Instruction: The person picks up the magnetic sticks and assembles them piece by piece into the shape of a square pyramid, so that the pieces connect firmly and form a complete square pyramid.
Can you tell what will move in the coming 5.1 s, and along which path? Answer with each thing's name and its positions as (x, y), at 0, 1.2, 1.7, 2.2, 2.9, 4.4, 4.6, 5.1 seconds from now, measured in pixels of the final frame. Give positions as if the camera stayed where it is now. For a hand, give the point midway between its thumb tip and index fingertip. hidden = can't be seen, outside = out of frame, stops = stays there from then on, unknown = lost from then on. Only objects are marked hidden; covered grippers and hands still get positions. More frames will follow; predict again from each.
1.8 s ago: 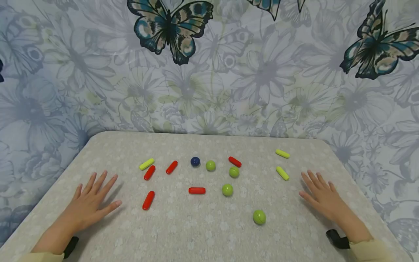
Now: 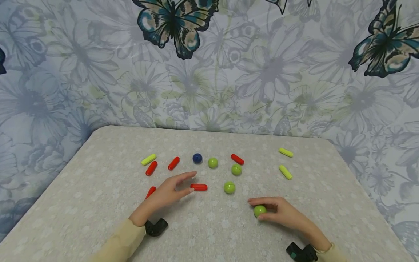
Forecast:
red magnetic stick: (199, 187) (201, 193) (203, 199) (204, 199) (203, 197) (204, 200) stops
green magnetic ball: (260, 211) (260, 210) (260, 210) (253, 206) (217, 201) stops
left hand: (190, 181) (195, 193) (197, 199) (197, 199) (195, 197) (196, 197) (194, 187) (210, 164)
right hand: (249, 210) (250, 208) (249, 209) (241, 206) (209, 202) stops

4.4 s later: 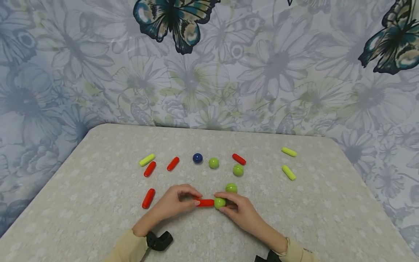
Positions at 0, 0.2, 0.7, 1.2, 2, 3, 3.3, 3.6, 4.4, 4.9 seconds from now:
red magnetic stick: (205, 203) (204, 204) (204, 204) (204, 204) (204, 204) (204, 201) (204, 199) (208, 197) (211, 196) (213, 195)
green magnetic ball: (220, 203) (220, 203) (220, 204) (220, 204) (220, 204) (219, 205) (217, 208) (216, 211) (214, 214) (214, 214)
green magnetic ball: (214, 163) (214, 163) (214, 163) (212, 166) (184, 192) (189, 197) (191, 191) (201, 185) (209, 183) (211, 183)
left hand: (196, 199) (194, 189) (210, 164) (209, 167) (182, 190) (185, 196) (187, 188) (196, 182) (204, 181) (185, 183)
right hand: (211, 203) (211, 203) (211, 204) (211, 204) (211, 204) (211, 204) (210, 207) (208, 208) stops

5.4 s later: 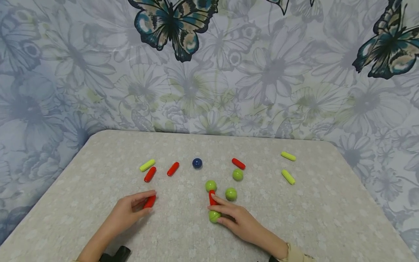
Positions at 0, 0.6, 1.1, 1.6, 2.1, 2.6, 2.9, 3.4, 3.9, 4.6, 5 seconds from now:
red magnetic stick: (150, 202) (155, 199) (177, 192) (194, 185) (196, 185) stops
green magnetic ball: (238, 175) (238, 175) (238, 175) (238, 175) (238, 175) (238, 175) (238, 175) (238, 175) (238, 175) (238, 175) (228, 165)
left hand: (150, 201) (151, 200) (174, 192) (191, 185) (194, 185) (194, 186) (189, 184) (192, 164) (216, 160) (234, 175) (226, 166)

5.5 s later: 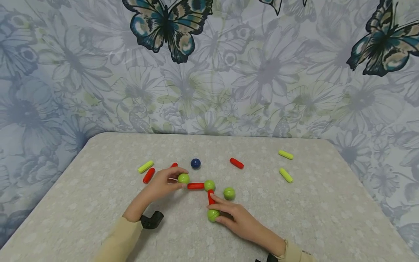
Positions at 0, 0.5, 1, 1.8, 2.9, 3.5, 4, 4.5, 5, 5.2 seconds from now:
red magnetic stick: (211, 199) (211, 199) (211, 199) (211, 199) (197, 204) (193, 211) (193, 215) stops
green magnetic ball: (213, 215) (214, 215) (214, 215) (214, 214) (189, 219) (177, 218) stops
green magnetic ball: (209, 186) (209, 186) (209, 186) (209, 186) (205, 192) (207, 205) (209, 213) stops
red magnetic stick: (196, 186) (196, 186) (196, 186) (196, 186) (193, 184) (203, 191) (208, 196) stops
green magnetic ball: (184, 179) (179, 186) (182, 186) (183, 186) (183, 179) (199, 180) (207, 184) stops
left hand: (182, 179) (176, 185) (178, 186) (177, 181) (187, 219) (176, 218) stops

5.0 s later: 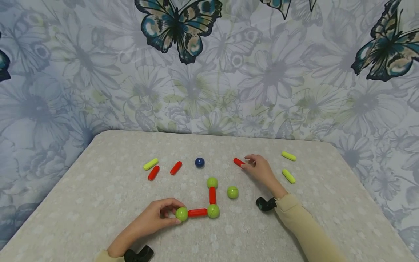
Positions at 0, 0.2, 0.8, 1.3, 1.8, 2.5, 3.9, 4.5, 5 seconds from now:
red magnetic stick: (240, 163) (240, 162) (210, 169) (199, 181) stops
green magnetic ball: (233, 192) (233, 192) (233, 192) hidden hidden hidden (194, 175) (189, 180) (190, 180)
right hand: (238, 162) (237, 164) (208, 172) (197, 182) (197, 184) (201, 180) (187, 175) (183, 181) (187, 180)

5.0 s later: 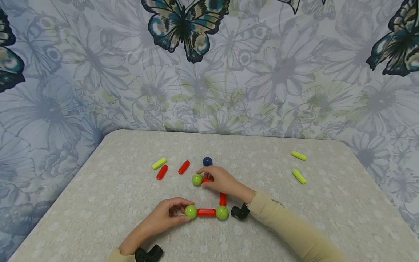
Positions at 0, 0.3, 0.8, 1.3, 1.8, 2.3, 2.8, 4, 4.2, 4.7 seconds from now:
red magnetic stick: (184, 167) (184, 167) (184, 167) (184, 167) (181, 175) (190, 195) (193, 196) stops
left hand: (187, 211) (187, 210) (183, 202) (180, 165) (177, 174) (184, 192) (187, 193) (181, 190) (159, 178) (158, 174)
right hand: (194, 180) (201, 182) stops

